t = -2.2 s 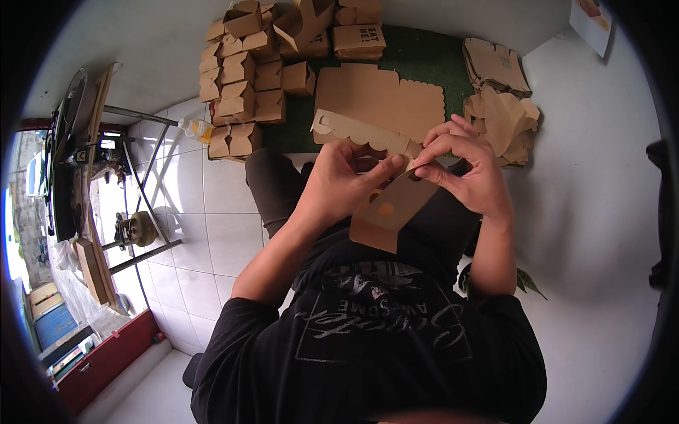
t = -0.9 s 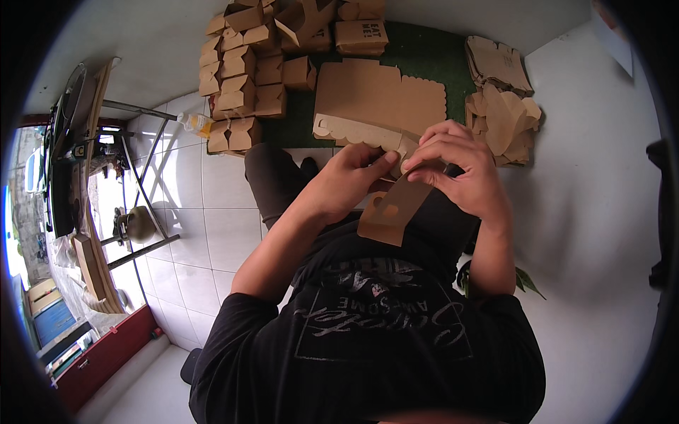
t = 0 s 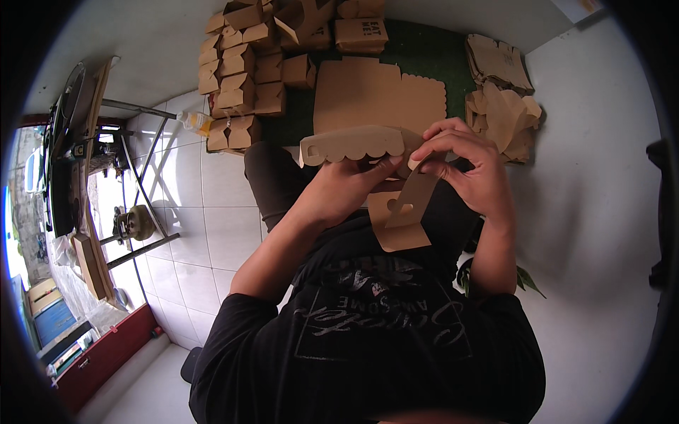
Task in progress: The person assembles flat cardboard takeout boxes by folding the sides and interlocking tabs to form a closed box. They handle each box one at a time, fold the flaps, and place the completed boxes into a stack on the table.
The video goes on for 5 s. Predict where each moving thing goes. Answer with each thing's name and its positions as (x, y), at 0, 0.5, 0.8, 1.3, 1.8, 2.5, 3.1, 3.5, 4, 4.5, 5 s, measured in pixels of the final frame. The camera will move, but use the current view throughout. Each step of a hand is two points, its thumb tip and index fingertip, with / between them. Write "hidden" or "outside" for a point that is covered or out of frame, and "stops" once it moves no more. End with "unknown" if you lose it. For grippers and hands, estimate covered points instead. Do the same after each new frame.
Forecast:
left hand: (398, 156)/(401, 153) (399, 159)/(398, 160) (399, 156)/(398, 153) (398, 160)/(398, 154) (404, 165)/(392, 143) (414, 171)/(404, 144) (419, 176)/(403, 141) (407, 157)/(405, 148) (399, 156)/(401, 150) (401, 161)/(398, 146) (396, 161)/(394, 146)
right hand: (417, 171)/(414, 156) (416, 172)/(413, 156) (418, 170)/(416, 156) (418, 171)/(416, 156) (421, 165)/(422, 143) (429, 161)/(436, 151) (434, 161)/(437, 153) (428, 160)/(426, 152) (423, 163)/(422, 153) (418, 167)/(419, 156) (423, 165)/(422, 161)

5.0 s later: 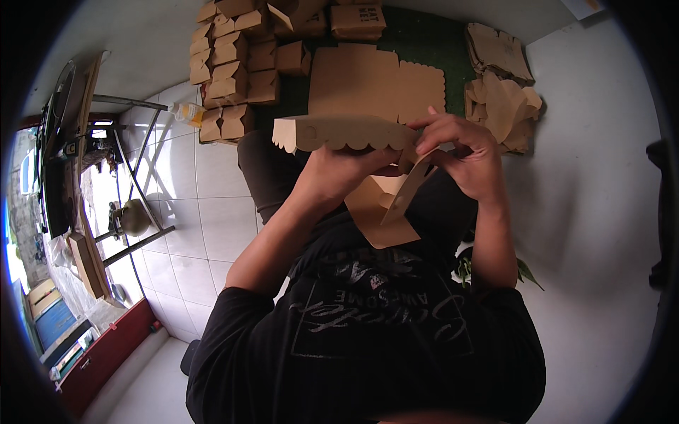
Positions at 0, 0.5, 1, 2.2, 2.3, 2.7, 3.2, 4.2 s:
left hand: (395, 151)/(393, 135) (397, 154)/(395, 135) (399, 171)/(402, 146) (408, 167)/(406, 149) (405, 166)/(400, 149) (407, 181)/(405, 155) (409, 175)/(412, 152) (408, 168)/(406, 146)
right hand: (423, 155)/(422, 151) (430, 135)/(422, 127) (429, 157)/(409, 155) (425, 163)/(428, 158) (426, 162)/(427, 157) (425, 167)/(422, 163) (433, 170)/(430, 167) (432, 168)/(429, 160)

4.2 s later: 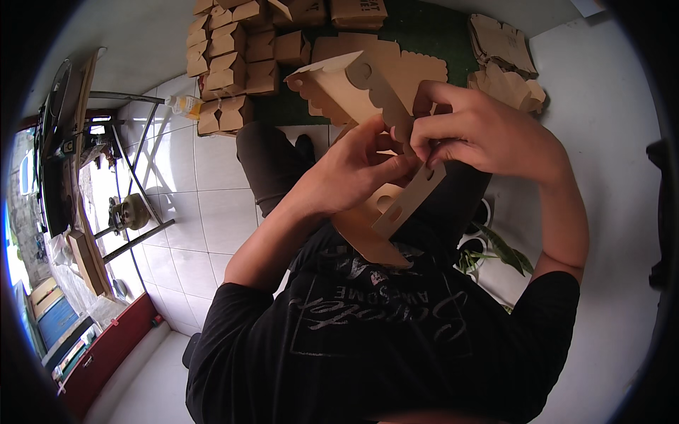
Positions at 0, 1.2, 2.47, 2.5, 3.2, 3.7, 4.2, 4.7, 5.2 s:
brown cardboard takeout box with scalloped lid: (377, 154) (363, 132) (368, 126) (368, 126) (358, 113) (350, 116) (349, 106) (354, 106) (361, 128)
left hand: (411, 160)/(409, 137) (413, 148)/(403, 132) (391, 113)/(382, 110) (391, 113)/(383, 111) (383, 108)/(369, 111) (350, 92)/(343, 91) (324, 88)/(335, 83) (356, 120)/(359, 111) (371, 148)/(381, 75)
right hand: (435, 160)/(432, 152) (427, 140)/(416, 132) (406, 125)/(410, 93) (404, 126)/(408, 93) (384, 140)/(408, 90) (399, 133)/(411, 92) (366, 147)/(405, 116) (401, 132)/(408, 106) (410, 109)/(411, 78)

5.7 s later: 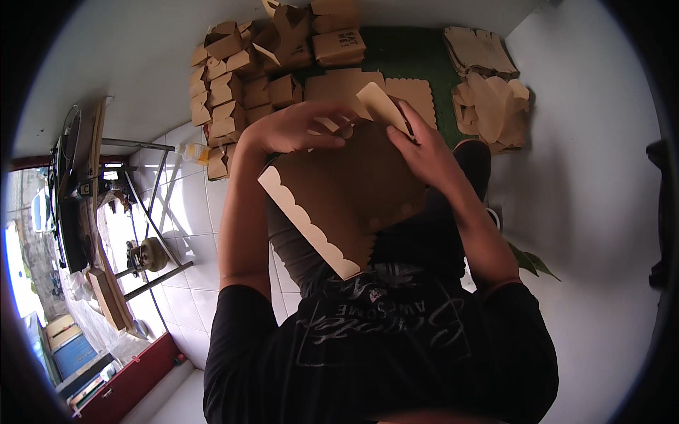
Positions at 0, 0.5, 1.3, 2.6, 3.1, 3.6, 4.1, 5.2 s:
brown cardboard takeout box with scalloped lid: (352, 182) (349, 201) (353, 203) (378, 188) (395, 180) (402, 175) (397, 171) (384, 151)
left hand: (339, 145)/(355, 117) (324, 181)/(354, 142) (324, 171)/(346, 140) (349, 160)/(359, 116) (369, 149)/(358, 102) (375, 150)/(354, 104) (376, 160)/(348, 102) (373, 160)/(334, 114)
right hand: (391, 128)/(391, 99) (395, 135)/(394, 105) (394, 144)/(376, 125) (395, 139)/(365, 136) (405, 125)/(411, 115) (385, 108)/(378, 119) (385, 123)/(391, 126) (382, 144)/(366, 127)

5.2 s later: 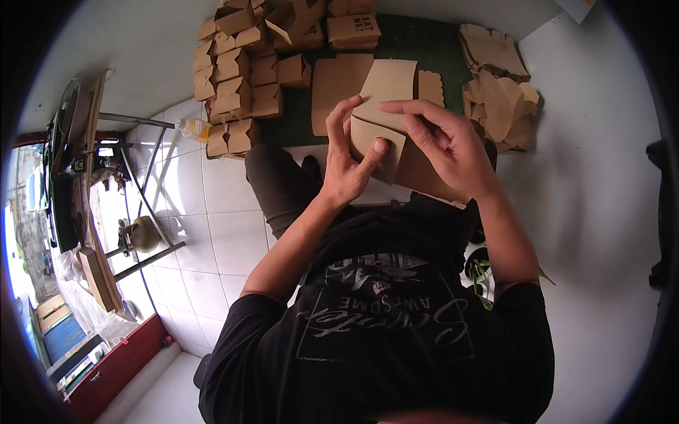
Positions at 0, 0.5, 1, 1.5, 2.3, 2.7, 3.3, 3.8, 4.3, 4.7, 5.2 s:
brown cardboard takeout box with scalloped lid: (401, 138) (397, 135) (398, 134) (394, 130) (409, 116) (398, 134) (394, 131) (392, 129) (397, 128) (397, 130) (393, 132)
left hand: (388, 145)/(350, 95) (377, 133)/(342, 96) (363, 131)/(344, 98) (346, 127)/(335, 99) (364, 135)/(360, 107) (384, 157)/(381, 150) (378, 143)/(368, 136) (376, 145)/(368, 137) (381, 146)/(374, 140) (383, 143)/(377, 140) (384, 146)/(384, 141)
right hand: (402, 130)/(387, 111) (397, 128)/(384, 102) (393, 138)/(388, 102) (389, 145)/(393, 87) (406, 159)/(413, 145) (402, 171)/(403, 153) (403, 158)/(408, 129) (403, 165)/(406, 148) (402, 165)/(399, 151) (406, 167)/(403, 152) (408, 169)/(403, 157)

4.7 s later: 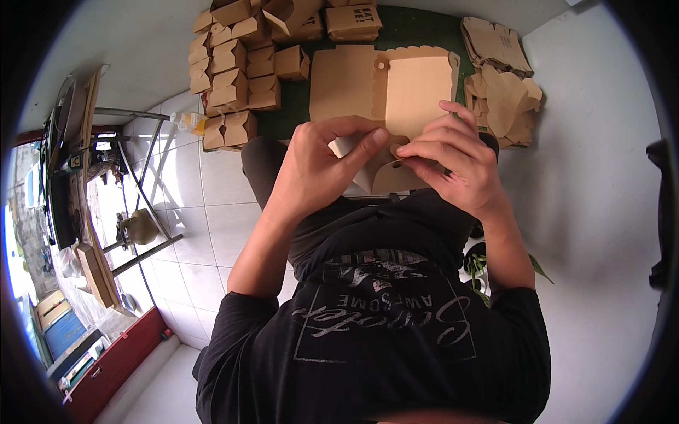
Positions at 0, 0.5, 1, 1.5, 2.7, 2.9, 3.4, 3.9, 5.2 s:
left hand: (382, 139)/(376, 135) (384, 142)/(384, 136) (384, 149)/(381, 140) (381, 158)/(383, 146) (392, 162)/(387, 157) (391, 164)/(387, 159) (393, 163)/(389, 160) (384, 167)/(385, 157) (382, 169)/(385, 160)
right hand: (405, 163)/(402, 149) (407, 166)/(403, 154) (406, 169)/(402, 159) (404, 170)/(403, 161) (412, 180)/(405, 173) stops

